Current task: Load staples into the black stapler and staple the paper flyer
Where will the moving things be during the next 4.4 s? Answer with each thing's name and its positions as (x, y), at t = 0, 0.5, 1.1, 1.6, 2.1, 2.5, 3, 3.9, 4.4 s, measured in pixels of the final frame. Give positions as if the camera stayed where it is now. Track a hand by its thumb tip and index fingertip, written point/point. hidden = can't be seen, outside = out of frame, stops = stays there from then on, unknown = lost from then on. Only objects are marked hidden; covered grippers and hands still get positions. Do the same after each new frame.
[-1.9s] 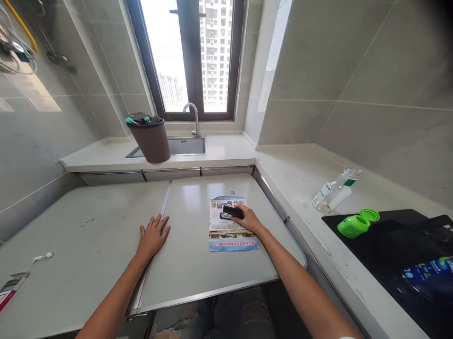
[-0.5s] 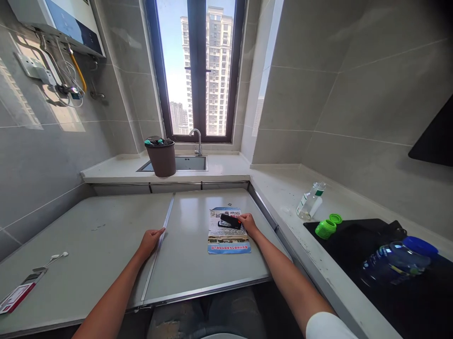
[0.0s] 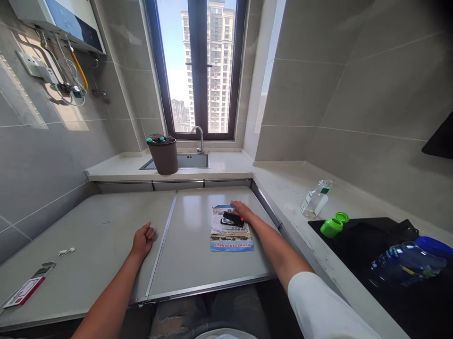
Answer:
black stapler: (233, 219) (220, 221) (186, 230) (185, 230) (185, 230) (185, 230) (185, 230) (188, 230) (212, 227)
printed paper flyer: (231, 230) (217, 231) (183, 243) (182, 243) (182, 243) (182, 243) (182, 243) (185, 245) (209, 239)
left hand: (152, 222)/(143, 234) (156, 224)/(146, 234) (157, 224)/(146, 236) (158, 225)/(146, 235) (158, 224)/(147, 234) (157, 221)/(148, 233) (158, 223)/(148, 234) (176, 227)/(169, 237) (195, 242)/(200, 234)
right hand: (230, 210)/(231, 206) (218, 212)/(218, 204) (184, 220)/(182, 212) (216, 213)/(221, 219) unknown

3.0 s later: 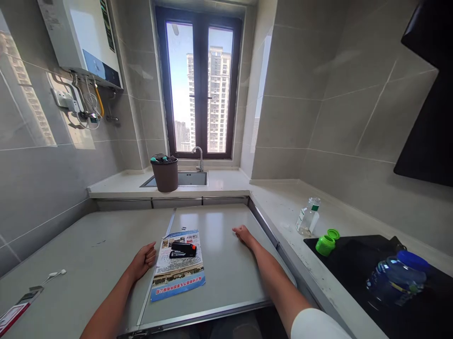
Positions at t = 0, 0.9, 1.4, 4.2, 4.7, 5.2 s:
black stapler: (183, 250) (187, 250) (210, 247) (210, 250) stops
printed paper flyer: (178, 265) (183, 266) (208, 260) (209, 264) stops
left hand: (157, 242)/(146, 254) (174, 246)/(166, 258) (193, 263)/(198, 254) (193, 239)/(192, 237) (201, 265)/(201, 251) (200, 261)/(203, 254)
right hand: (234, 228)/(242, 234) (193, 257)/(190, 246) (217, 253)/(212, 242) unknown

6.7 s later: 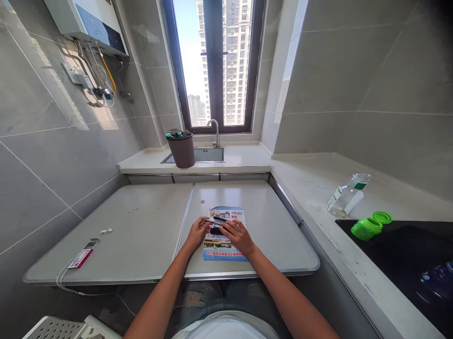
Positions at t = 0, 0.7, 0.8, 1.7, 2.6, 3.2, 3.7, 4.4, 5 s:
black stapler: (219, 226) (230, 222) (228, 224) stops
left hand: (210, 222)/(210, 219) (214, 227)/(213, 228) (215, 229)/(214, 230) (220, 239)/(219, 240) (217, 232)/(215, 238) (216, 230)/(215, 237) (206, 219)/(207, 226) (206, 210)/(209, 206) (206, 217)/(207, 222)
right hand: (227, 230)/(218, 230) (232, 225)/(230, 218) (231, 227)/(229, 220) (222, 239)/(216, 239) (253, 208)/(251, 209) (249, 219)/(249, 221) (248, 221)/(248, 225) (249, 222)/(249, 226) (241, 217)/(241, 223)

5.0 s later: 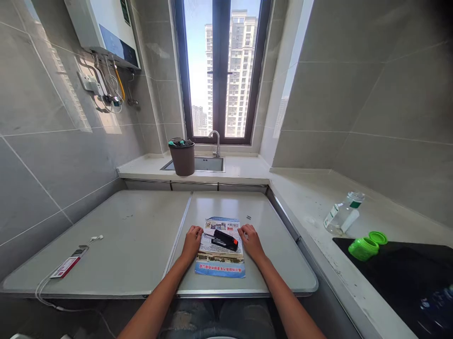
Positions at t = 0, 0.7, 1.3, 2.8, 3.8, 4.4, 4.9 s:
black stapler: (224, 240) (223, 238) (222, 241) (225, 243) (231, 238) (225, 247) (226, 249)
left hand: (203, 227)/(204, 232) (207, 230)/(206, 230) (212, 236)/(216, 233) (215, 244)/(216, 242) (213, 238)/(215, 239) (217, 252)/(214, 243) (218, 253)/(216, 246)
right hand: (238, 230)/(239, 235) (224, 243)/(222, 232) (224, 245)/(222, 238) (226, 247)/(224, 237) (234, 235)/(233, 232) (225, 252)/(223, 242) (225, 253)/(224, 243)

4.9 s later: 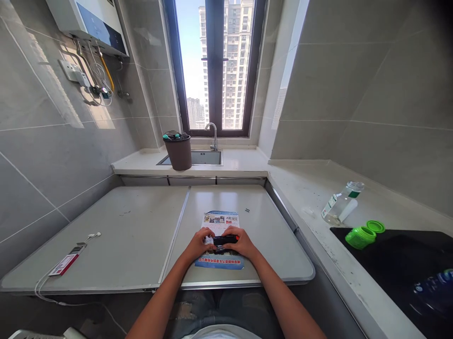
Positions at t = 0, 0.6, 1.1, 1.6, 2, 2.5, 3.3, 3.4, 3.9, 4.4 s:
black stapler: (224, 242) (262, 241) (243, 240) (236, 240) (235, 239) (234, 237) (230, 221) (226, 221) (236, 226) (257, 228)
printed paper flyer: (220, 241) (220, 241) (220, 241) (220, 241) (220, 241) (220, 241) (220, 241) (220, 241) (233, 241) (255, 241)
left hand: (217, 245)/(214, 239) (217, 242)/(218, 233) (218, 241)/(219, 233) (220, 246)/(219, 235) (220, 246)/(219, 235) (220, 246)/(219, 235) (211, 232)/(213, 230) (209, 230)/(212, 229) (207, 229)/(210, 229) (208, 230)/(210, 232)
right hand: (222, 246)/(222, 236) (259, 241)/(259, 235) (242, 241)/(237, 234) (240, 242)/(230, 232) (241, 243)/(228, 234) (241, 244)/(231, 233) (231, 226)/(233, 223) (228, 226)/(229, 222) (239, 231)/(238, 223) (268, 221)/(266, 226)

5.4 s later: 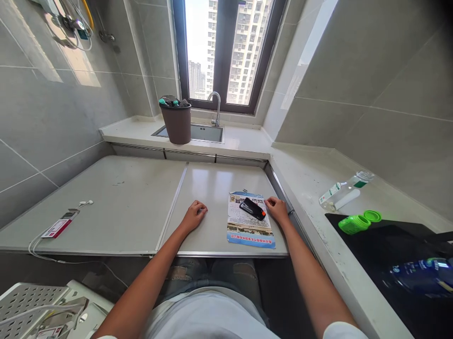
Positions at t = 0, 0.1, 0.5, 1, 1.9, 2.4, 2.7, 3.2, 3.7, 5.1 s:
black stapler: (253, 209) (253, 209) (249, 209) (239, 208) (196, 202) (196, 202) (196, 202) (196, 202) (198, 203) (217, 209)
printed paper flyer: (249, 220) (249, 220) (246, 221) (235, 219) (192, 214) stops
left hand: (205, 209)/(207, 211) (205, 209)/(207, 212) (206, 210)/(207, 213) (162, 204)/(163, 199) (161, 206)/(162, 200) (160, 205)/(162, 200) (161, 205)/(162, 199) (160, 205)/(162, 200) (160, 205)/(162, 200) (206, 214)/(209, 208)
right hand: (263, 201)/(265, 205) (259, 200)/(259, 199) (248, 199)/(242, 194) (239, 197)/(231, 194) (221, 194)/(218, 189) (261, 206)/(258, 201) (261, 206)/(257, 201) (222, 205)/(223, 199) (203, 212)/(201, 200) (224, 211)/(222, 204)

